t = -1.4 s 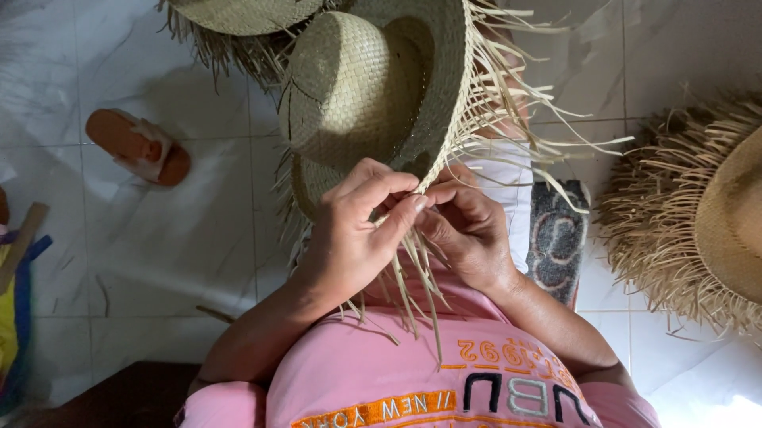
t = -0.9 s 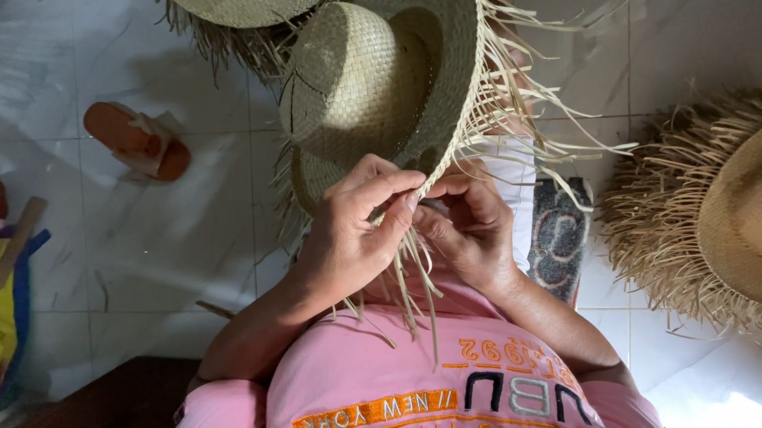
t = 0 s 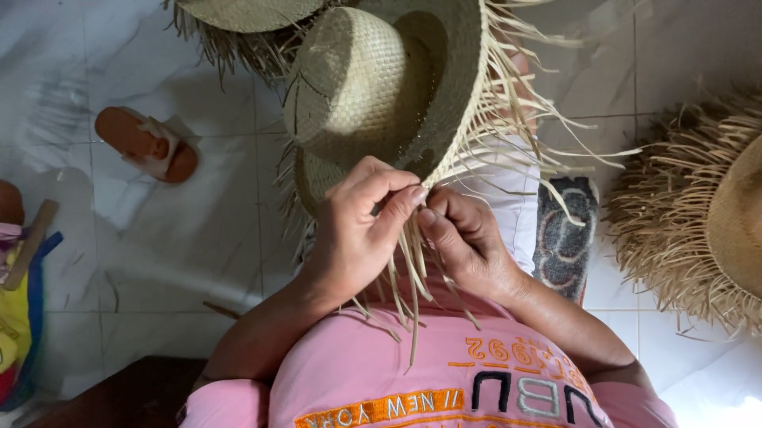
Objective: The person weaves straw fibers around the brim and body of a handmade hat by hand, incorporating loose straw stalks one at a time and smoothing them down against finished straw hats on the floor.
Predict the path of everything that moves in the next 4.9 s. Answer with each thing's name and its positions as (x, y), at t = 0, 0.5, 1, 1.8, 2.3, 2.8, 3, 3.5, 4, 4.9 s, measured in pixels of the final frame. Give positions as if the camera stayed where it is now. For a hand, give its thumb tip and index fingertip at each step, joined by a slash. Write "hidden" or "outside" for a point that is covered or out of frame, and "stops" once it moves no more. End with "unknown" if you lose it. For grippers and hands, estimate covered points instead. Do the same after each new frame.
left hand: (417, 188)/(422, 183) (418, 185)/(421, 187) (408, 172)/(418, 171) (418, 181)/(418, 182) (414, 180)/(426, 177) (412, 185)/(419, 178) (413, 189)/(422, 182) (413, 181)/(413, 187) (408, 180)/(417, 184) (419, 189)/(419, 180)
right hand: (424, 213)/(433, 239) (414, 216)/(424, 241) (435, 197)/(418, 205) (413, 214)/(423, 237) (442, 206)/(421, 221) (410, 212)/(414, 212) (437, 207)/(436, 215) (409, 222)/(419, 243) (434, 200)/(418, 210) (414, 223)/(412, 231)

